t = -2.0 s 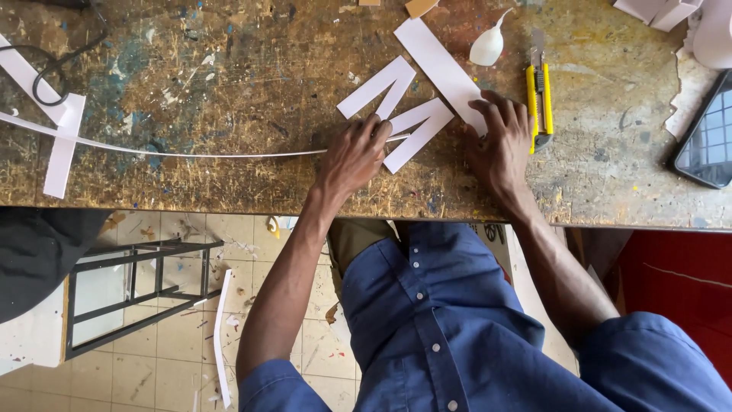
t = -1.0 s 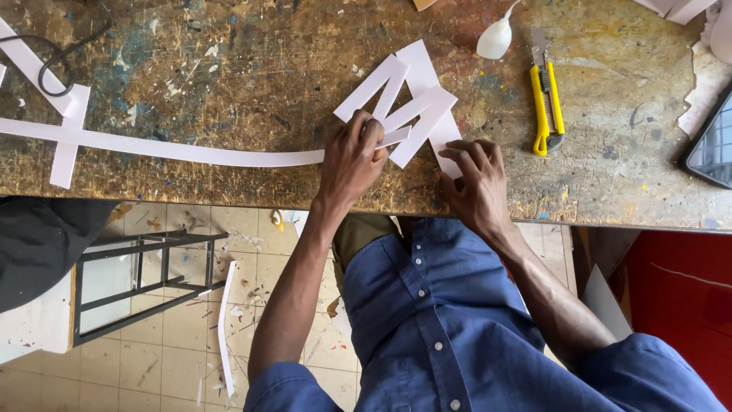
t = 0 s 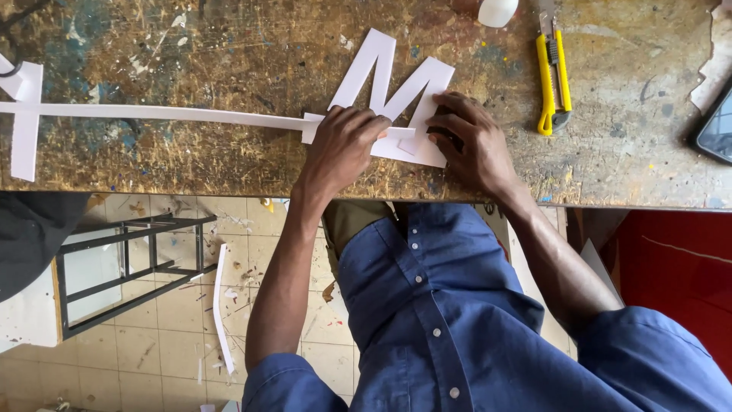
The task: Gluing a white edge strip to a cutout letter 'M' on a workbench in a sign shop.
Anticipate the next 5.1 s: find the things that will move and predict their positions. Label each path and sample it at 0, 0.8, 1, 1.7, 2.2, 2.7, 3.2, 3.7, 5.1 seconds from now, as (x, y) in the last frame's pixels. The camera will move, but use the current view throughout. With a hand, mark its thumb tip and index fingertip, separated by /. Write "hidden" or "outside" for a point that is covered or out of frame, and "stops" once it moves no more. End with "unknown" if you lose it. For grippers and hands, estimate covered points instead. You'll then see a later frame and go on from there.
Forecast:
long thin white edge strip: (177, 113) (184, 112) (190, 101) (197, 101) (199, 101) (202, 100) (201, 100) (198, 100) (201, 87)
white glue squeeze bottle: (498, 10) hidden hidden hidden hidden hidden hidden hidden (480, 19)
left hand: (371, 131)/(387, 130) (385, 145)/(396, 140) (382, 147)/(395, 142) (397, 144)/(397, 141) (395, 143)/(394, 145) stops
right hand: (431, 135)/(430, 123) (436, 124)/(426, 116) (436, 123)/(426, 115) (434, 122)/(425, 115) (433, 120)/(425, 115) (433, 121)/(425, 115) (433, 120)/(425, 114) (435, 121)/(423, 114) (462, 42)/(461, 18)

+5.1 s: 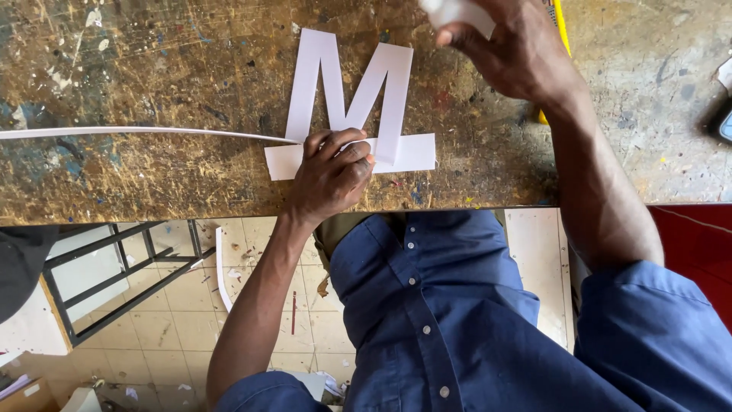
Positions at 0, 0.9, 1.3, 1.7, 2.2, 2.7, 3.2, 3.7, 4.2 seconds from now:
long thin white edge strip: (126, 129) (153, 100) (156, 98) (154, 98) (147, 100) (141, 101) (104, 121) (54, 149) (44, 164)
white glue squeeze bottle: (457, 14) (428, 102) (426, 104) (427, 105) (420, 102) (423, 99) (471, 22) outside outside
left hand: (365, 155)/(369, 164) (373, 163)/(371, 169) (374, 164)/(369, 172) (375, 165)/(369, 173) (376, 164)/(372, 169) (375, 162)/(374, 165) (377, 163)/(371, 171) (377, 163)/(376, 164) (371, 158)/(373, 167)
right hand: (436, 45)/(434, 7) (405, 127)/(404, 89) (403, 127)/(403, 92) (404, 128)/(404, 92) (399, 127)/(397, 90) (400, 123)/(397, 91) (442, 49)/(470, 4) outside outside

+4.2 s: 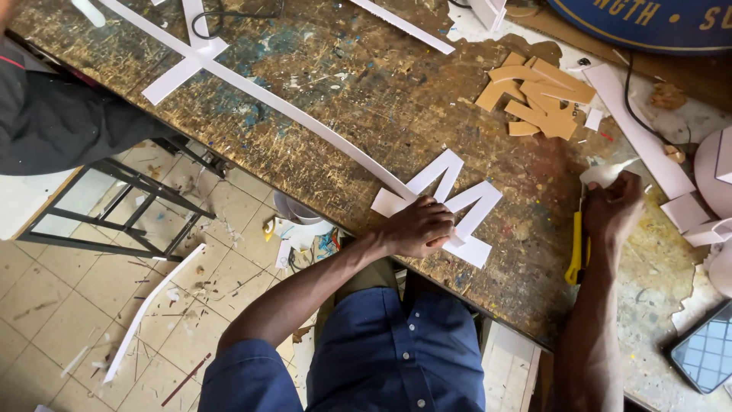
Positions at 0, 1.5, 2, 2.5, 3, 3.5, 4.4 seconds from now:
long thin white edge strip: (272, 101) (270, 97) (272, 97) (301, 109) (344, 134) (349, 141) (368, 162)
right hand: (594, 186)/(611, 179) (509, 196)/(503, 184) (496, 206)/(488, 193) (501, 216)/(500, 196) (472, 235)/(468, 231) (474, 238)/(465, 235) (471, 245)/(464, 236)

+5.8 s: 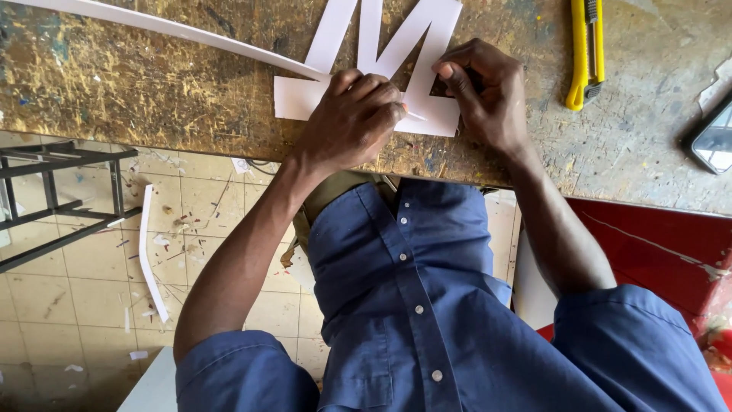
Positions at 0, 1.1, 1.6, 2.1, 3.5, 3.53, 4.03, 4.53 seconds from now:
long thin white edge strip: (149, 23) (145, 21) (130, 23) (61, 99) (97, 89) (98, 83) (118, 64) (116, 67)
black corded heating tongs: hidden hidden hidden outside (583, 38) (586, 34) (576, 67) (562, 84)
left hand: (391, 116)/(398, 110) (389, 113)/(396, 111) (388, 118)/(406, 109) (396, 115)/(396, 123) (374, 119)/(398, 113) (376, 118)/(400, 113) (400, 111)/(403, 114) (403, 116)/(404, 114)
right hand: (440, 67)/(435, 70) (450, 63)/(445, 48) (442, 61)/(434, 52) (420, 56)/(413, 47) (519, 111)/outside (521, 111)/outside (493, 131)/(541, 52) (480, 138)/(544, 72)

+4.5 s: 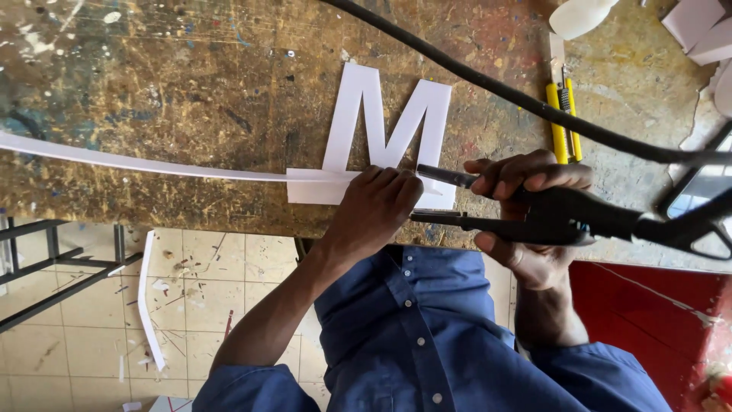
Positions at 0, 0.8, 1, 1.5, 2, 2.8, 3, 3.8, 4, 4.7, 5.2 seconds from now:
long thin white edge strip: (154, 166) (105, 185) (119, 184) (152, 177) (164, 162) (163, 150) (160, 147) (158, 149) (155, 149) (156, 144) (162, 137)
black corded heating tongs: (555, 215) outside (707, 258) (621, 222) (523, 233) (497, 200) (497, 207) (497, 211) (492, 215) (487, 209) (489, 201)
left hand: (409, 190)/(411, 191) (379, 186)/(408, 183) (398, 188)/(409, 180) (393, 184)/(413, 190) (398, 188)/(416, 184) (395, 188)/(415, 184) (407, 184)/(413, 185) (401, 187)/(417, 180) (396, 187)/(418, 178) (402, 188)/(418, 172) (405, 176)/(420, 155)
right hand: (486, 241)/(538, 190) outside (624, 259)/(714, 194) (535, 241)/(585, 178) (454, 271)/(501, 202) (425, 229)/(482, 177) (424, 237)/(477, 177) (420, 237)/(475, 182) (419, 237)/(473, 185) (417, 235)/(471, 181) (418, 230)/(471, 177)

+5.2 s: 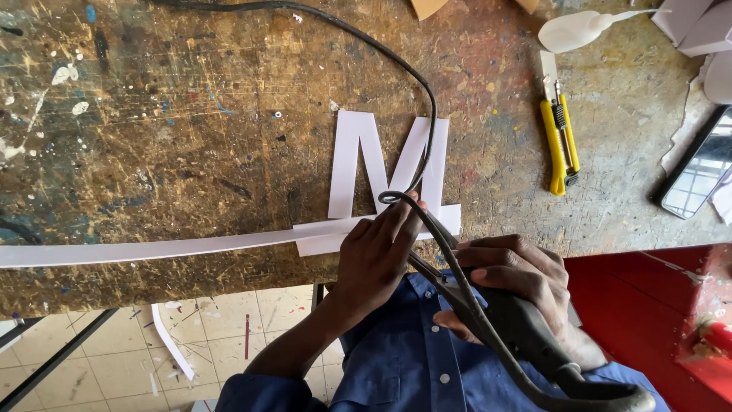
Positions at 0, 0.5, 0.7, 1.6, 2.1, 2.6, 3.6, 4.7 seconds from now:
long thin white edge strip: (166, 247) (171, 248) (167, 249) (123, 271) (116, 284) (113, 284) (141, 278) (73, 291)
black corded heating tongs: (503, 314) (505, 312) (503, 312) (478, 315) (475, 314) (478, 325) (479, 314) (470, 305)
left hand: (407, 228)/(421, 210) (418, 227)/(442, 198) (420, 230)/(441, 199) (407, 229)/(422, 197) (415, 227)/(418, 201) (412, 221)/(418, 191) (409, 223)/(398, 203) (431, 254)/(431, 237)
right hand: (436, 320)/(480, 273) (434, 318)/(478, 271) (432, 318)/(476, 271) (440, 367)/(461, 299) (448, 354)/(465, 284) (451, 359)/(468, 298) (457, 363)/(475, 287) (450, 335)/(466, 287)

